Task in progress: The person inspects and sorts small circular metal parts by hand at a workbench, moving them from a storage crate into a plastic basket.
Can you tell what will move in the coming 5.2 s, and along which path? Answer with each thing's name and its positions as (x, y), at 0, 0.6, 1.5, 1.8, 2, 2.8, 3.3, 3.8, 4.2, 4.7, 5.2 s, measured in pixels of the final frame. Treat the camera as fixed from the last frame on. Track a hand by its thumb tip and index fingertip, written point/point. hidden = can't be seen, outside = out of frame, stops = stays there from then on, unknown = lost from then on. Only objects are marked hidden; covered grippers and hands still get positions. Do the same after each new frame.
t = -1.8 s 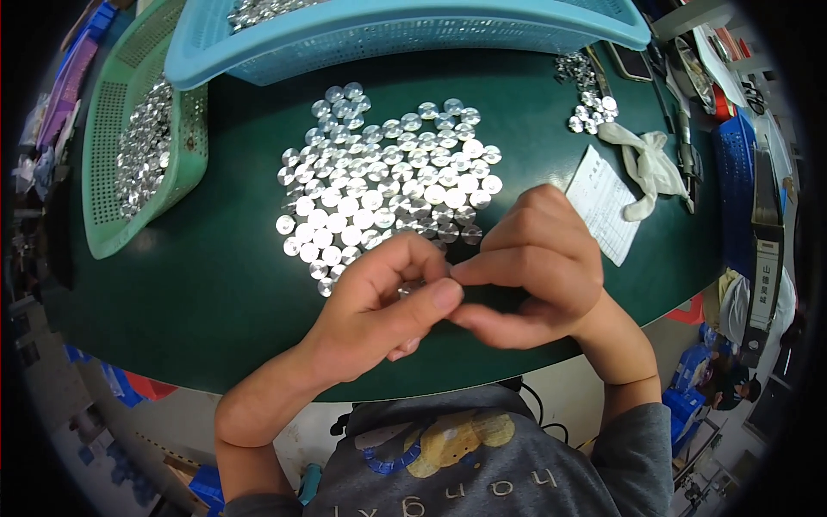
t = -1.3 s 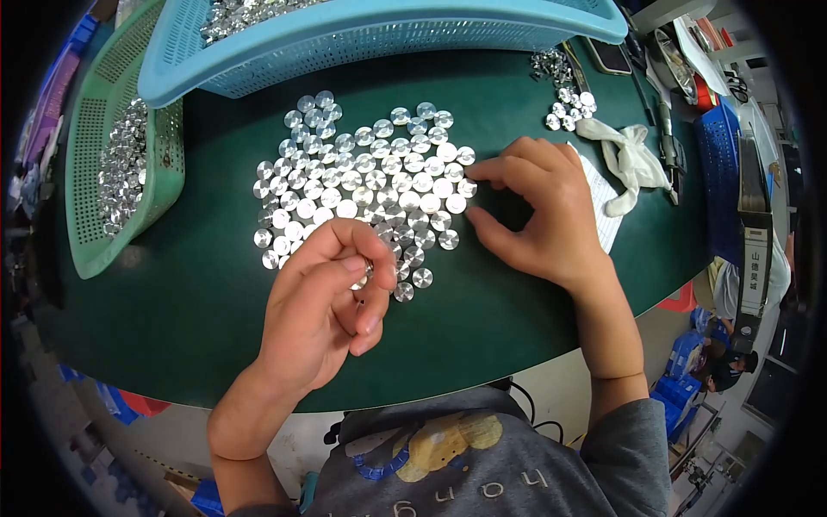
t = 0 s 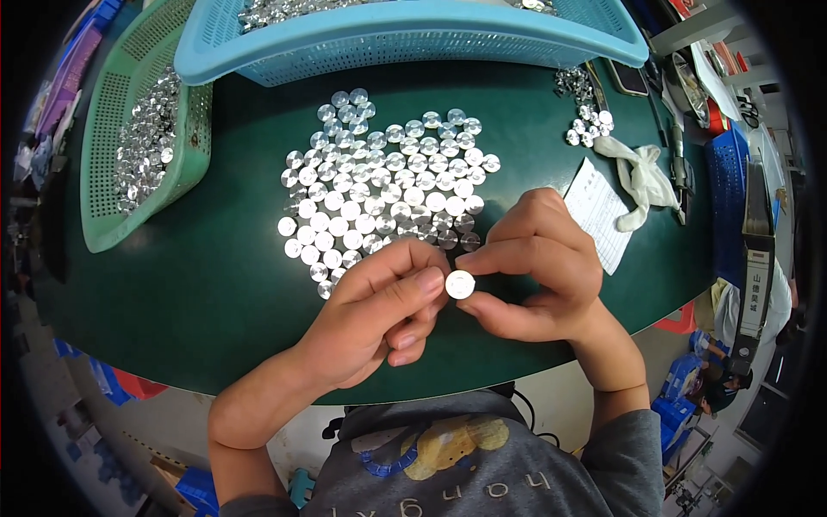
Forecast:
silver metal disc: (470, 242) (470, 242) (470, 282) (463, 289) (463, 291) (462, 298) hidden hidden hidden hidden hidden
silver metal disc: (464, 222) (464, 222) (464, 222) (464, 222) (464, 222) (464, 222) (463, 222) (464, 278) (464, 283) stops
left hand: (431, 268)/(441, 286) (431, 268)/(443, 290) (420, 269)/(444, 268) (444, 281)/(467, 287) (445, 285)/(464, 293) (445, 287)/(450, 297) (411, 258)/(429, 269) (432, 269)/(452, 274) (438, 280)/(461, 283) (441, 281)/(459, 284) (438, 278)/(452, 295)
right hand: (467, 295)/(474, 263) (466, 302)/(476, 269) (477, 292)/(496, 272) (470, 300)/(490, 281) (468, 302)/(486, 280) (470, 304)/(480, 278) (477, 243)/(494, 225) (474, 284)/(487, 262) (472, 291)/(484, 267) (464, 296)/(474, 267) (466, 301)/(481, 268)

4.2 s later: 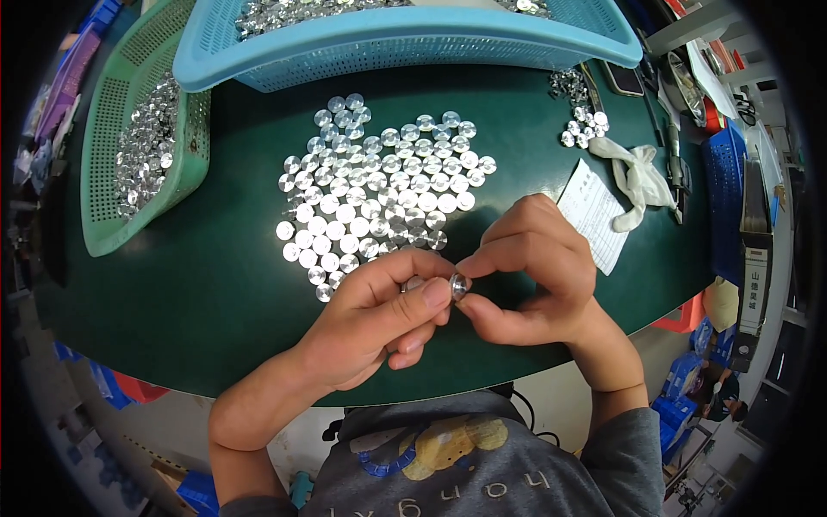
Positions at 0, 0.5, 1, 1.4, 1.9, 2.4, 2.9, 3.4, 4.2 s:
silver metal disc: (465, 200) (465, 200) (465, 200) (465, 200) (465, 200) (466, 200) (453, 281) (454, 288) hidden
handful of silver metal discs: (411, 284) (412, 285) (410, 286) (407, 286) (414, 289) (391, 266) (405, 277) (407, 283) (399, 270)
left hand: (433, 283)/(456, 285) (436, 283)/(455, 286) (433, 280)/(447, 297) (431, 283)/(439, 298) (439, 284)/(439, 295) (407, 270)/(411, 265) (428, 271)/(451, 269) (432, 277)/(447, 286) (407, 263)/(413, 267)
right hand: (467, 293)/(478, 269) (460, 298)/(468, 270) (461, 303)/(475, 270) (463, 308)/(471, 270) (455, 310)/(459, 270) (475, 220)/(490, 202) (458, 291)/(467, 260) (456, 298)/(467, 268) (498, 212)/(522, 213)

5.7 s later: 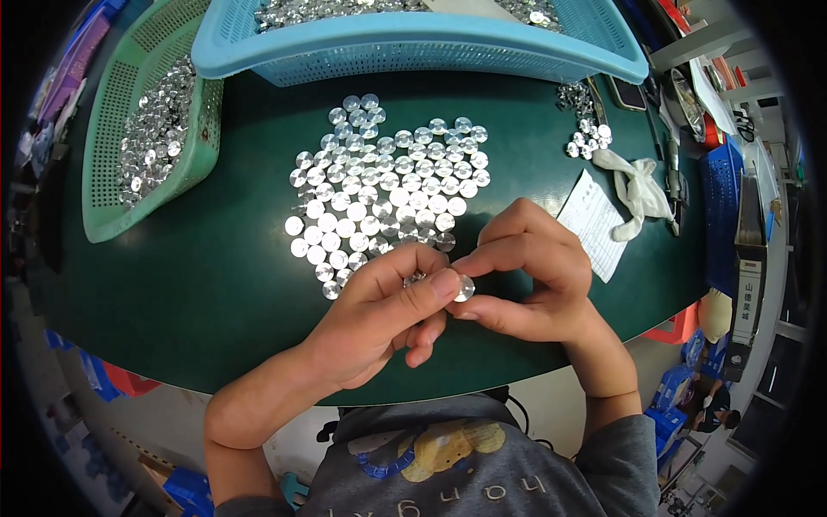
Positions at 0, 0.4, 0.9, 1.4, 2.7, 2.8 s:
silver metal disc: (481, 177) (481, 177) (481, 177) (478, 243) (465, 292) (464, 291)
handful of silver metal discs: (413, 279) (407, 274) (400, 269) (420, 288) (418, 280) (417, 279)
left hand: (439, 270)/(449, 288) (437, 265)/(453, 291) (428, 279)/(426, 272) (426, 260)/(449, 262) (439, 274)/(448, 290) (438, 273)/(449, 290)
right hand: (458, 307)/(469, 269) (459, 313)/(471, 273) (497, 205)/(510, 176) (470, 266)/(482, 228) (459, 313)/(469, 270) (458, 314)/(469, 270)

